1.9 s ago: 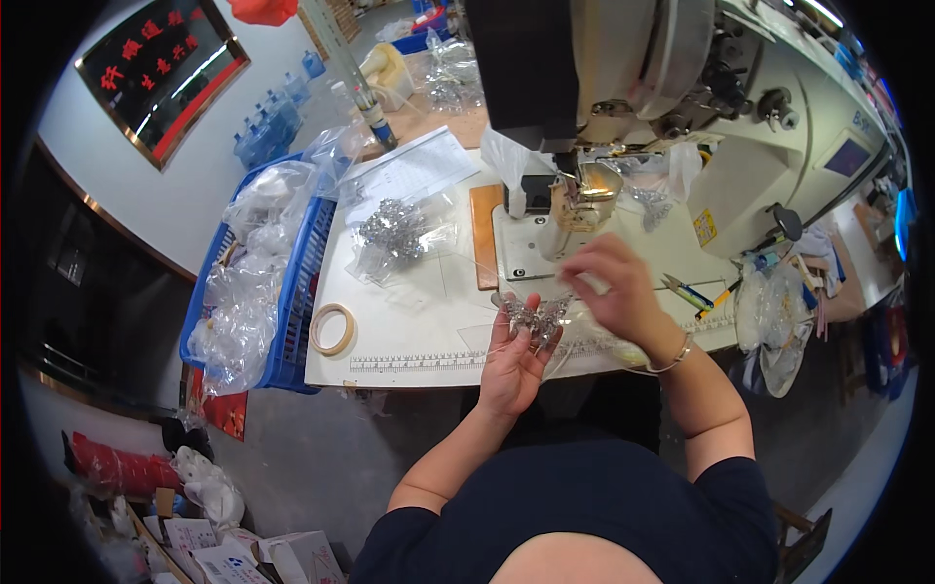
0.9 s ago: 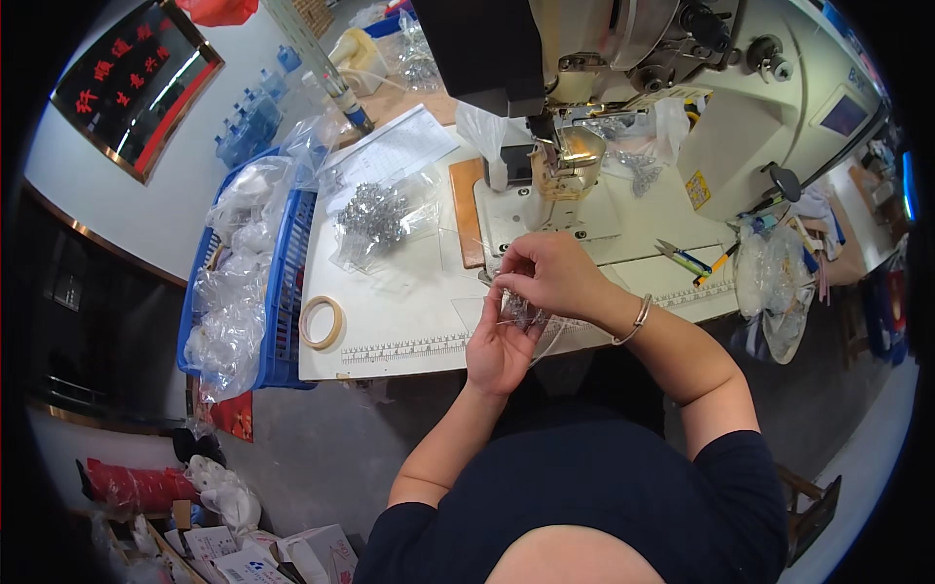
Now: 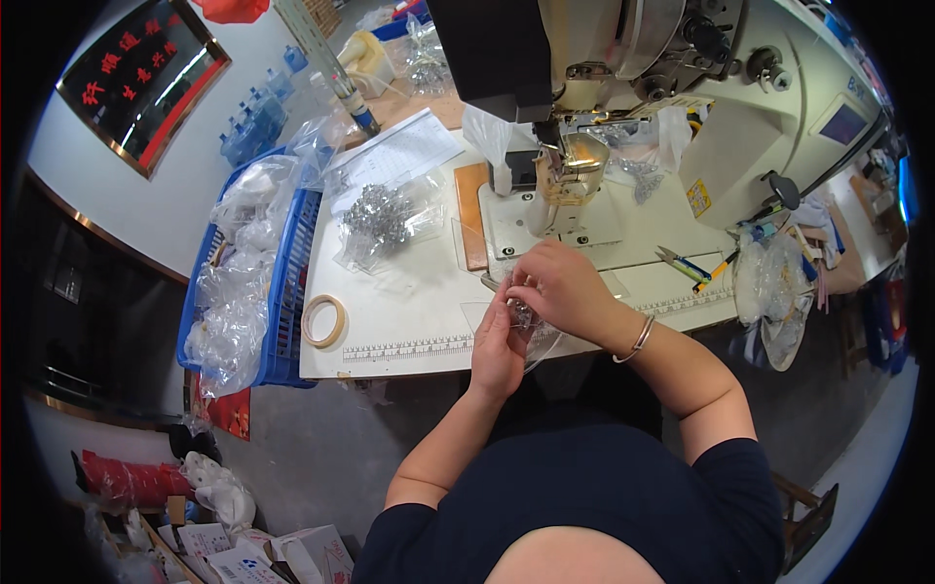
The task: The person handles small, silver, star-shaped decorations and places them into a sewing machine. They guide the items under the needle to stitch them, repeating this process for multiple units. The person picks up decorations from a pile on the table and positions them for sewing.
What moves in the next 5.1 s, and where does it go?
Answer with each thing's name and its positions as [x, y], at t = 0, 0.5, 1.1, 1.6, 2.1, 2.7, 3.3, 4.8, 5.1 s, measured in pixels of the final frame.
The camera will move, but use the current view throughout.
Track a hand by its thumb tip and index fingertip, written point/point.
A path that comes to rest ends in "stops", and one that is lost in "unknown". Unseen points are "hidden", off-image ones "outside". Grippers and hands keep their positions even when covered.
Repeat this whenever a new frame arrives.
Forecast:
silver butterfly decoration on clear plastic strap: [520, 310] [525, 308] [520, 307] [522, 310] [513, 307] [519, 306] [515, 310] [488, 273] [466, 272]
left hand: [497, 303]/[510, 276] [495, 297]/[518, 276] [515, 311]/[505, 279] [517, 315]/[512, 293] [503, 314]/[498, 296] [526, 318]/[515, 295] [507, 316]/[500, 296] [476, 292]/[472, 285] [464, 284]/[456, 281]
right hand: [519, 285]/[528, 279] [518, 281]/[520, 277] [532, 259]/[531, 245] [516, 300]/[520, 290] [575, 300]/[556, 271] [545, 312]/[555, 303] [530, 269]/[529, 296] [524, 250]/[522, 280] [508, 307]/[512, 287]

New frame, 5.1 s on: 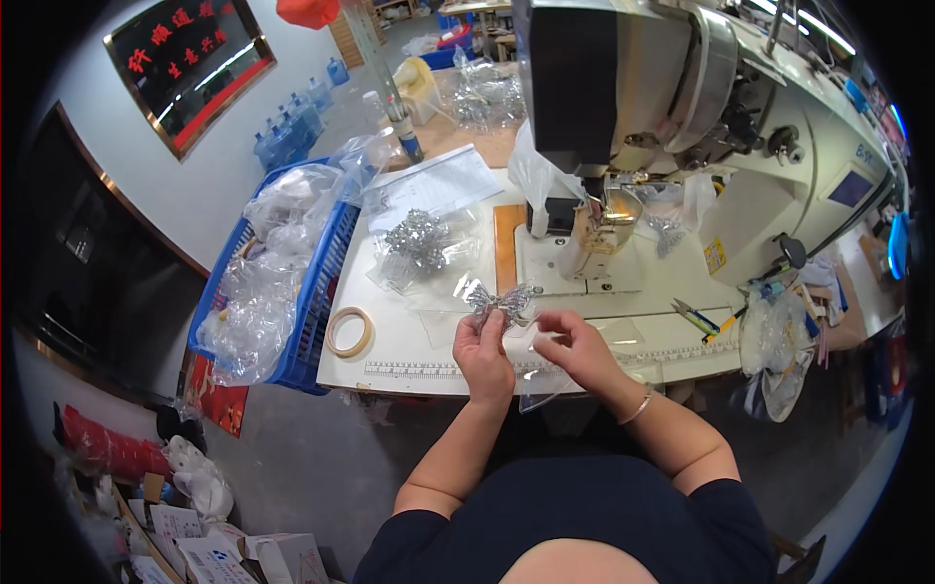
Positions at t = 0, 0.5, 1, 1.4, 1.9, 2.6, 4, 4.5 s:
silver butterfly decoration on clear plastic strap: [498, 304] [543, 316] [578, 269] [593, 224] [597, 220] [598, 219] [509, 306] [530, 328]
green and blue thread snips: [695, 317] [695, 317] [695, 317] hidden hidden hidden [678, 288] [570, 325]
left hand: [495, 315]/[488, 311] [544, 332]/[532, 316] [570, 288]/[553, 256] [578, 232]/[566, 215] [574, 219]/[565, 209] [573, 215]/[564, 207] [491, 320]/[485, 305] [509, 335]/[504, 321]
right hand: [534, 340]/[537, 323] [564, 310]/[568, 313] [603, 261]/[611, 268] [613, 215]/[622, 223] [608, 201]/[616, 197] [609, 198]/[615, 195] [672, 302]/[673, 279] [566, 339]/[570, 318]

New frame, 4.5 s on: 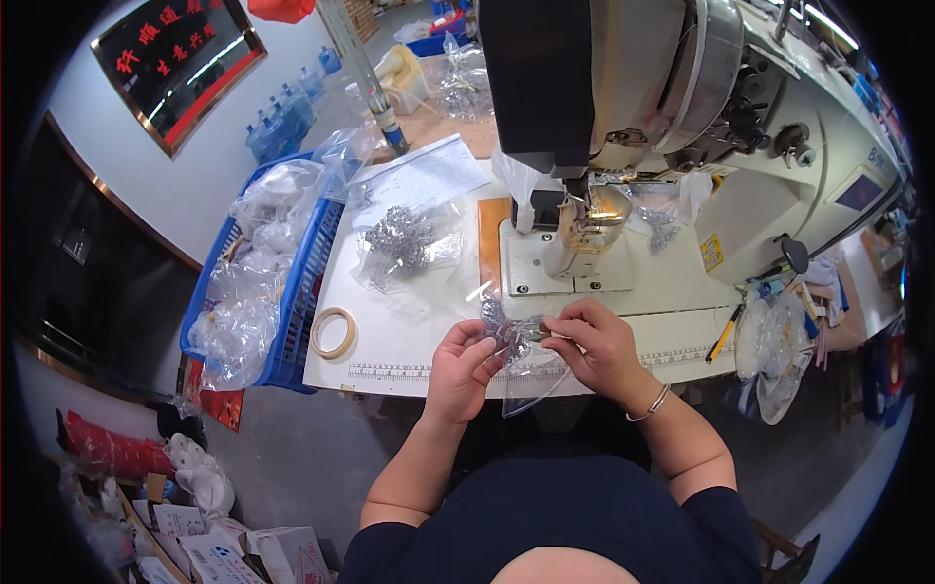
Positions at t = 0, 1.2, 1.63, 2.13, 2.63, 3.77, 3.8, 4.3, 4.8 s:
silver butterfly decoration on clear plastic strap: [513, 331] [523, 345] [540, 360] [552, 356] [549, 360] [552, 362] [552, 362] [534, 342] [540, 356]
green and blue thread snips: [552, 333] [591, 318] [577, 355] [595, 345] [582, 358] hidden hidden [599, 347] [584, 351]
left hand: [491, 339]/[486, 324] [507, 356]/[522, 373] [536, 375]/[528, 342] [537, 383]/[543, 378] [540, 385]/[542, 385] [545, 386]/[546, 390] [545, 387]/[546, 390] [525, 367]/[524, 367] [534, 383]/[531, 387]
right hand: [549, 344]/[554, 323] [585, 338]/[590, 307] [554, 357]/[560, 343] [584, 354]/[584, 324] [574, 365]/[571, 345] [576, 367]/[572, 347] [576, 367]/[571, 347] [579, 363]/[584, 333] [563, 356]/[572, 346]

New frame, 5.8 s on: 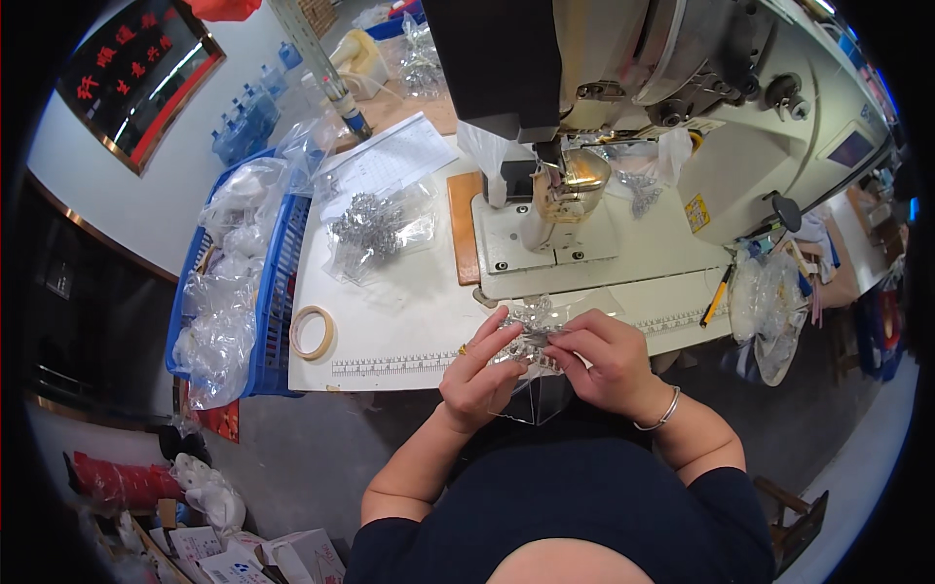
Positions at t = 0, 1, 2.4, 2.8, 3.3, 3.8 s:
silver butterfly decoration on clear plastic strap: [533, 334] [538, 343] [366, 221] hidden hidden hidden
silver butterfly decoration: [643, 194] [643, 194] [643, 194] [643, 194] [645, 199] [671, 271]
green and blue thread snips: [562, 337] [577, 342] [634, 309] [634, 284] [656, 300] [656, 300]
clear plastic strap: hidden hidden [559, 338] [559, 338] [559, 338] [583, 324]
left hand: [520, 358]/[518, 361] [531, 369]/[523, 366] [404, 225]/[400, 210] [370, 218]/[358, 193] [421, 236]/[405, 207] [566, 338]/[562, 306]
right hand: [555, 352]/[562, 344] [562, 353]/[574, 333] [632, 310]/[638, 299] [639, 281]/[641, 272] [645, 208]/[648, 190] [687, 269]/[670, 253]

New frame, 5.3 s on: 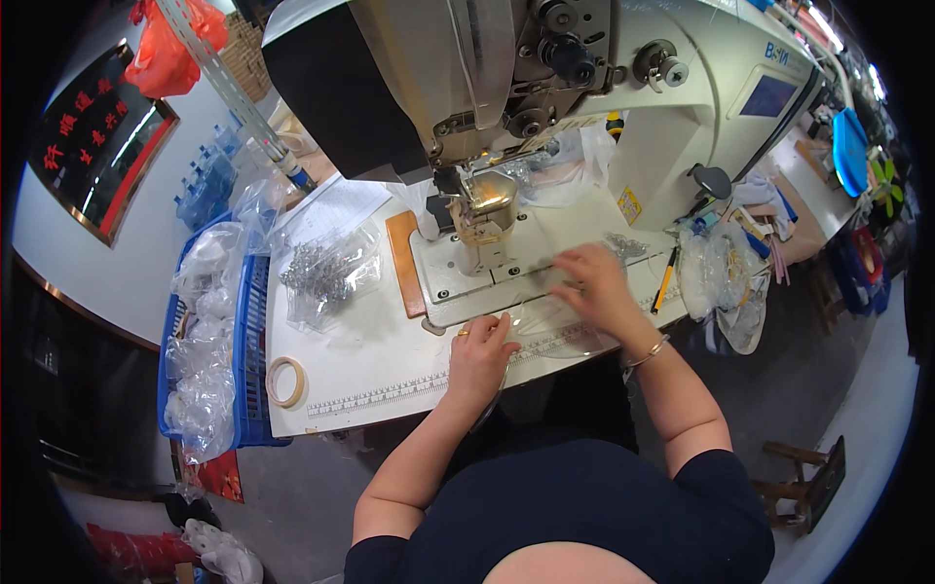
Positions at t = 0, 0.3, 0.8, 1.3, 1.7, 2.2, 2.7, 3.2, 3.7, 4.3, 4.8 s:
silver butterfly decoration: [625, 250] [625, 250] [625, 250] [614, 243] [524, 300] [491, 313] [486, 317] [488, 312] [487, 312] [491, 315] [494, 316]
clear plastic strap: [535, 336] [523, 333] [521, 342] [511, 350] [517, 351] [502, 361] stops
left hand: [516, 351]/[508, 320] [515, 345]/[509, 323] [472, 358]/[483, 350] [420, 345]/[409, 315] [498, 345]/[499, 327] [491, 337]/[488, 329] [486, 331]/[484, 327] [490, 330]/[486, 326] [491, 330]/[487, 326] [492, 327]/[486, 323] [485, 329]/[481, 312]
right hand: [559, 289]/[562, 263] [537, 312]/[536, 290] [525, 329]/[521, 310] [608, 254]/[629, 249] [544, 300]/[549, 300] [514, 330]/[511, 322] [513, 326]/[508, 320] [515, 325]/[511, 319] [514, 325]/[512, 319] [518, 318]/[515, 315] [509, 318]/[511, 318]

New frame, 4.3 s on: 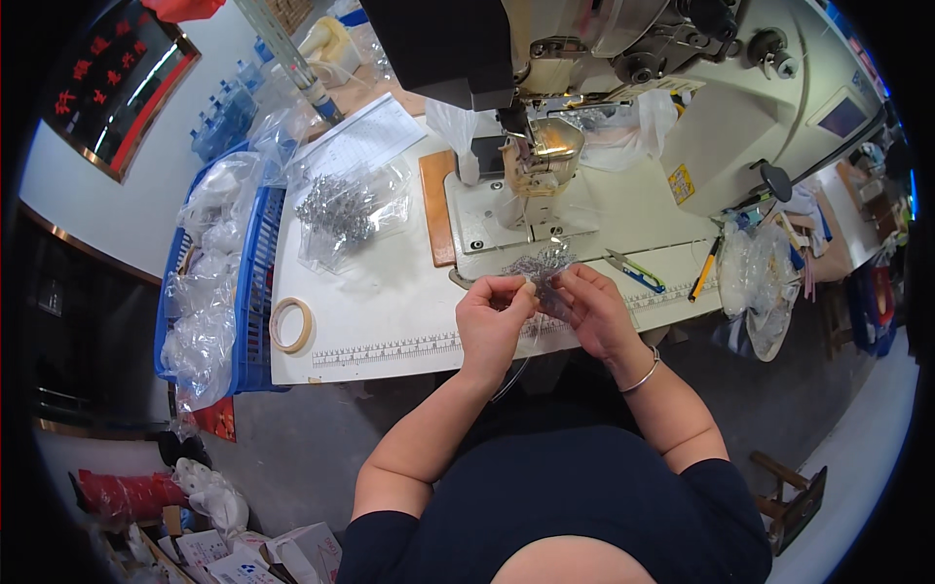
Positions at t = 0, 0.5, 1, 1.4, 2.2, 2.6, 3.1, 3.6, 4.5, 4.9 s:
silver butterfly decoration: [541, 277] [541, 279] [535, 286] [527, 294] [525, 312] [529, 311] [524, 305] [525, 315] [522, 311] [535, 330]
clear plastic strap: [536, 326] [529, 324] [526, 327] [522, 332] [522, 338] [525, 343] [520, 339] [522, 344] [518, 341] [523, 351]
left hand: [529, 288]/[522, 283] [521, 289]/[518, 270] [521, 292]/[523, 281] [517, 297]/[519, 289] [516, 308]/[517, 306] [523, 312]/[525, 309] [515, 309]/[517, 304] [509, 315]/[519, 307] [520, 314]/[516, 284] [532, 328]/[526, 289]
right hand: [559, 283]/[556, 278] [549, 282]/[551, 281] [539, 293]/[542, 293] [532, 302]/[537, 306] [541, 295]/[530, 286] [544, 282]/[543, 275] [537, 317]/[535, 299] [537, 322]/[537, 300] [563, 289]/[583, 253] [557, 327]/[559, 310]

